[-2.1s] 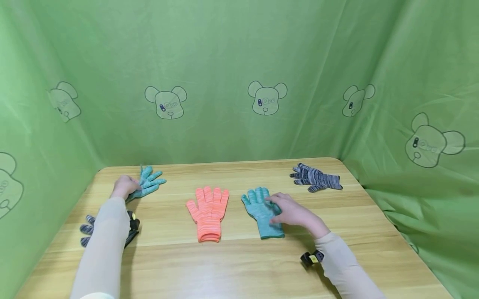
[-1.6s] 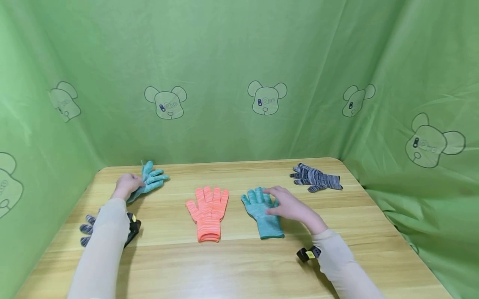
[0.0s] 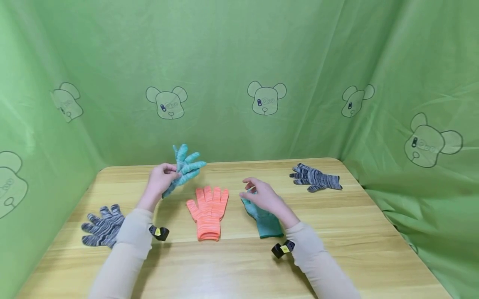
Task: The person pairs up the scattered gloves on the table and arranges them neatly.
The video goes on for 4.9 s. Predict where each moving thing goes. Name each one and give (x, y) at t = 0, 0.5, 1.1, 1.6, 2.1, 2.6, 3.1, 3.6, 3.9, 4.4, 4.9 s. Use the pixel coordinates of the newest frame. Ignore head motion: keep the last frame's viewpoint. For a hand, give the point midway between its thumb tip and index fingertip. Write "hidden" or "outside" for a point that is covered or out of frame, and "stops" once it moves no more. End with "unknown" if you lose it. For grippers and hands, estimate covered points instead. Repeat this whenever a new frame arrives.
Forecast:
teal knit glove: (182, 171) (196, 174) (211, 177) (222, 183) (224, 184) (230, 182) (237, 181) (244, 187) (249, 191) (258, 195) (262, 198)
left hand: (191, 171) (205, 174) (220, 178) (230, 184) (234, 184) (239, 182) (245, 182) (250, 185) (254, 189) (261, 194) (264, 197)
right hand: (253, 186) (253, 178) (247, 182) (243, 186) (250, 186) (257, 183) (264, 183) (274, 186) (280, 187) (289, 186) (291, 187)

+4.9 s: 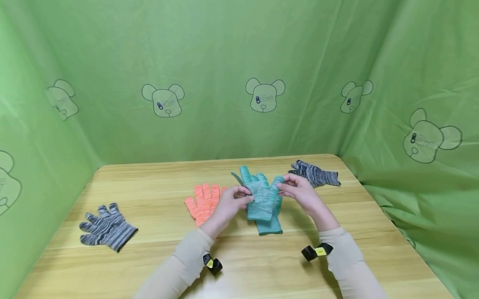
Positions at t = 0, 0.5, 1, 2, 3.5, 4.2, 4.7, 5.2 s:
teal knit glove: (261, 196) (265, 199) (268, 204) (266, 205) (265, 207) stops
left hand: (263, 195) (266, 197) (269, 204) (266, 205) (268, 214) (261, 206) (261, 190) (265, 191)
right hand: (290, 184) (294, 183) (293, 187) (292, 192) (290, 213) (293, 205) (288, 192) (281, 193)

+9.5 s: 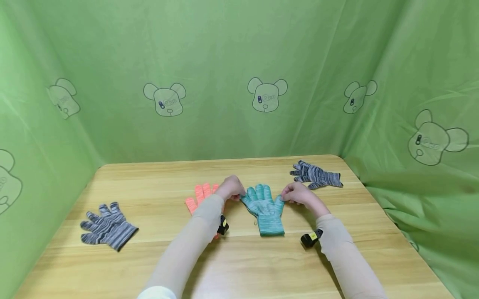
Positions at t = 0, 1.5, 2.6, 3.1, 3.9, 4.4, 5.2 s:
left hand: (255, 194) (256, 195) (257, 194) (258, 192) (260, 184) (255, 178) (234, 171)
right hand: (292, 196) (297, 195) (291, 193) (294, 197) (301, 187) (309, 175) (322, 163)

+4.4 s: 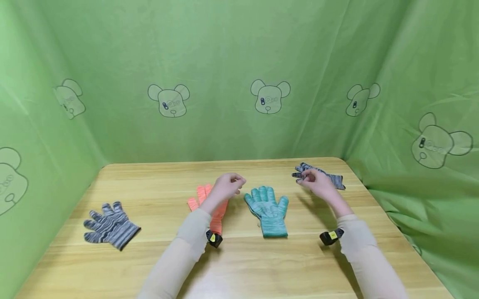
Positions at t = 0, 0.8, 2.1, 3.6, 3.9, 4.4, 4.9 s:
left hand: (257, 180) (236, 172) (176, 181) (128, 204) (126, 208) (125, 212) (125, 217)
right hand: (311, 177) (325, 165) (332, 178) (334, 184) (335, 184) (336, 182) (336, 179)

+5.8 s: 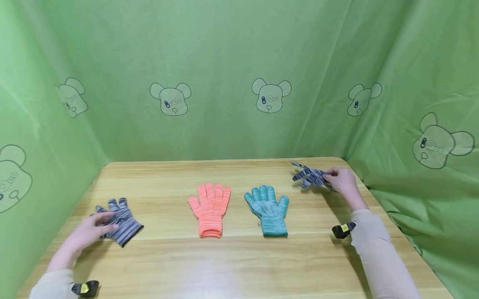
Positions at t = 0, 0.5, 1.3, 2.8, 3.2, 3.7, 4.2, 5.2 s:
gray striped knit glove: (120, 223) (125, 221) (141, 217) (163, 212) stops
gray striped knit glove: (314, 176) (313, 174) (309, 171) (293, 166) (289, 162) (281, 160) (271, 159) (249, 164)
left hand: (130, 217) (137, 216) (156, 212) (179, 206) (181, 202) (182, 192) (185, 185) (190, 177)
right hand: (335, 175) (333, 172) (330, 169) (315, 162) (310, 160) (303, 157) (293, 156) (269, 160)

